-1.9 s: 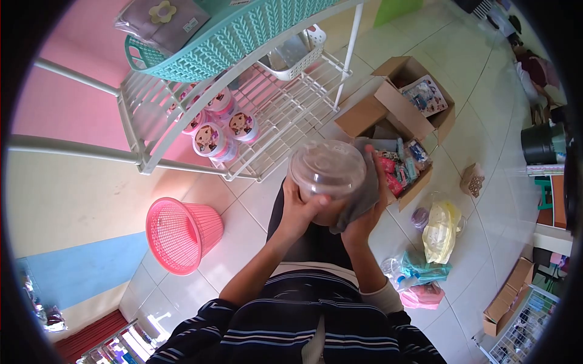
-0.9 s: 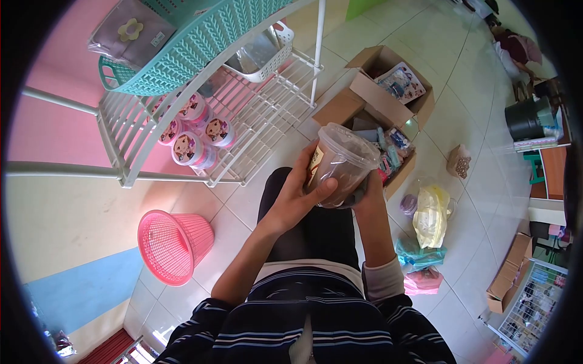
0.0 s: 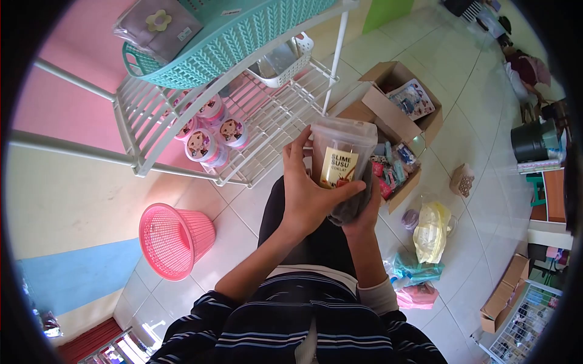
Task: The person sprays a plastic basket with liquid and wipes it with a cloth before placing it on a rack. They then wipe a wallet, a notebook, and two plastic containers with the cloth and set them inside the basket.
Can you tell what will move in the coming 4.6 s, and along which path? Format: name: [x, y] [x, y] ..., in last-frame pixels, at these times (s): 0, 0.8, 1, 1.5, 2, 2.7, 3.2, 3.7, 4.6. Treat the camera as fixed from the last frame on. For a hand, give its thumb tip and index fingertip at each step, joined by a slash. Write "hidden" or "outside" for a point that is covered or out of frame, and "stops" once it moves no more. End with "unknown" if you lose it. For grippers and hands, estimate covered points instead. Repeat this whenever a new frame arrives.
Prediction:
brown slime cup with clear lid: [342, 162] [318, 165] [321, 167] [326, 169] [321, 156] [261, 148] [239, 174] [242, 151] [264, 225]
grey cleaning cloth: [352, 206] [320, 223] [317, 227] [327, 213] [337, 199] [323, 228] [329, 235] [329, 238] [328, 250]
left hand: [360, 184]/[309, 130] [331, 198]/[284, 129] [327, 199]/[288, 133] [332, 200]/[303, 136] [346, 186]/[296, 122] [186, 136]/[270, 97] [202, 149]/[274, 129] [223, 150]/[283, 114] [243, 212]/[306, 185]
right hand: [377, 177]/[356, 157] [336, 162]/[307, 147] [330, 166]/[300, 154] [332, 168]/[300, 154] [360, 159]/[339, 141] [338, 212]/[324, 201] [340, 217]/[329, 208] unknown

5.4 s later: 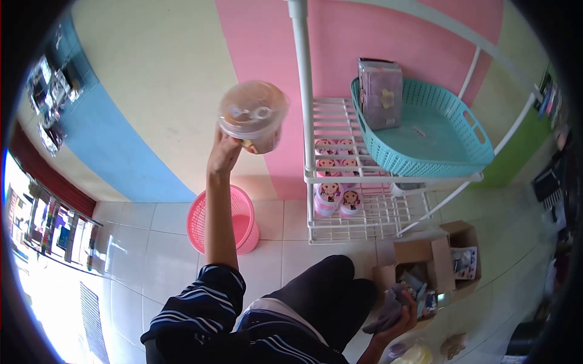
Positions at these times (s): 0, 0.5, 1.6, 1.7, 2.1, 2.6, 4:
brown slime cup with clear lid: [254, 116] [298, 103] [329, 87] stops
purple slime cup with clear lid: [396, 350] [396, 350] [396, 350] [396, 350] [396, 350] [396, 350] [388, 340]
grey cleaning cloth: [389, 310] [386, 312] [387, 305] [388, 305] [388, 306] [374, 335] [370, 351]
left hand: [227, 135]/[230, 103] [294, 123]/[284, 78] [342, 113]/[306, 72] [340, 112]/[302, 70] [337, 113]/[304, 74] [268, 147]/[251, 134] [363, 279]/[372, 261]
right hand: [408, 308]/[404, 294] [406, 305]/[402, 294] [403, 301]/[401, 289] [403, 301]/[402, 289] [404, 302]/[400, 290] [386, 323]/[386, 324] [386, 351]/[383, 352]

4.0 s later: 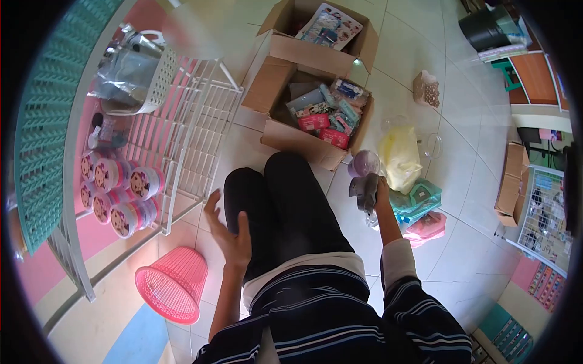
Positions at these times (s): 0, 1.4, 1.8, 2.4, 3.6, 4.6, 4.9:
purple slime cup with clear lid: [363, 165] [201, 222] outside hidden hidden [37, 280] [42, 276]
grey cleaning cloth: [364, 191] [239, 278] [191, 328] [218, 310] [207, 305] [216, 275] [294, 200]
left hand: [240, 212]/[218, 193] [169, 236]/[214, 186] outside/[87, 332] [53, 295]/[38, 277] unknown
right hand: [376, 175]/[374, 177] [224, 279]/[216, 261] [208, 335]/[195, 317] [220, 304]/[208, 284] [205, 297]/[191, 278] [214, 259]/[203, 246] [278, 167]/[276, 169]

